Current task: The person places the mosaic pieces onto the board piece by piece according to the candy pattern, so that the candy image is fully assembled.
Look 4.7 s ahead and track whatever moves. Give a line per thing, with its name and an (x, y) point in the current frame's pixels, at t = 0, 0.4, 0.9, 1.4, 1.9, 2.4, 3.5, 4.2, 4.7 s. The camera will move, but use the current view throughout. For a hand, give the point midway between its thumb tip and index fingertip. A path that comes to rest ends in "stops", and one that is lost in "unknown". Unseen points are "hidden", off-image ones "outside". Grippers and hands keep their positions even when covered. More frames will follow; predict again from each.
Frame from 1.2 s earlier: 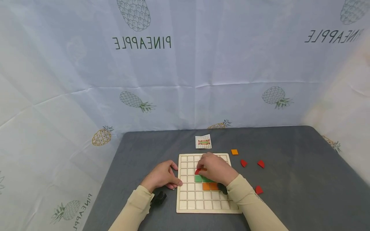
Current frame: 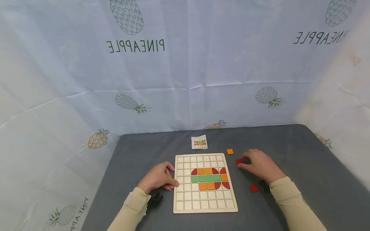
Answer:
red quarter-circle tile: (239, 161) (239, 162) (226, 166) (203, 178) (195, 185) stops
right hand: (241, 166) (241, 167) (228, 171) (205, 182) (197, 190) (197, 190) (212, 179) (257, 167) (257, 166)

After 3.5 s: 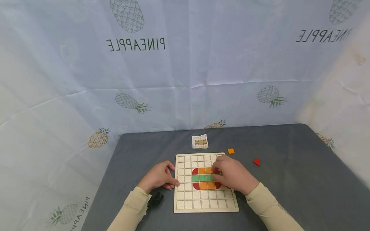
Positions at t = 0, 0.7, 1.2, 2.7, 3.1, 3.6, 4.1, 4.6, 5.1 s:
red quarter-circle tile: (257, 162) (256, 162) (256, 161) (188, 168) (187, 168) (186, 171) stops
right hand: (213, 178) (259, 167) (258, 166) (187, 173) (186, 175) (187, 175) (188, 175) (210, 159) (232, 153)

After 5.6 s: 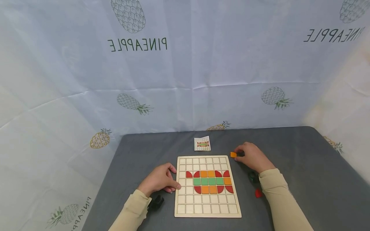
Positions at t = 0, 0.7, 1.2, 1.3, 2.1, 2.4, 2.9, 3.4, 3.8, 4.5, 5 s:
orange square tile: (234, 155) (224, 155) (197, 173) (192, 178) (189, 181) stops
red quarter-circle tile: (258, 194) (258, 194) (258, 194) (258, 194) (258, 194) (258, 194) (259, 193) (259, 193) (260, 192) (254, 190) (213, 180)
right hand: (236, 159) (227, 159) (199, 176) (195, 181) (191, 185) (191, 186) (222, 186) (255, 196) (263, 198) (253, 195) (214, 185)

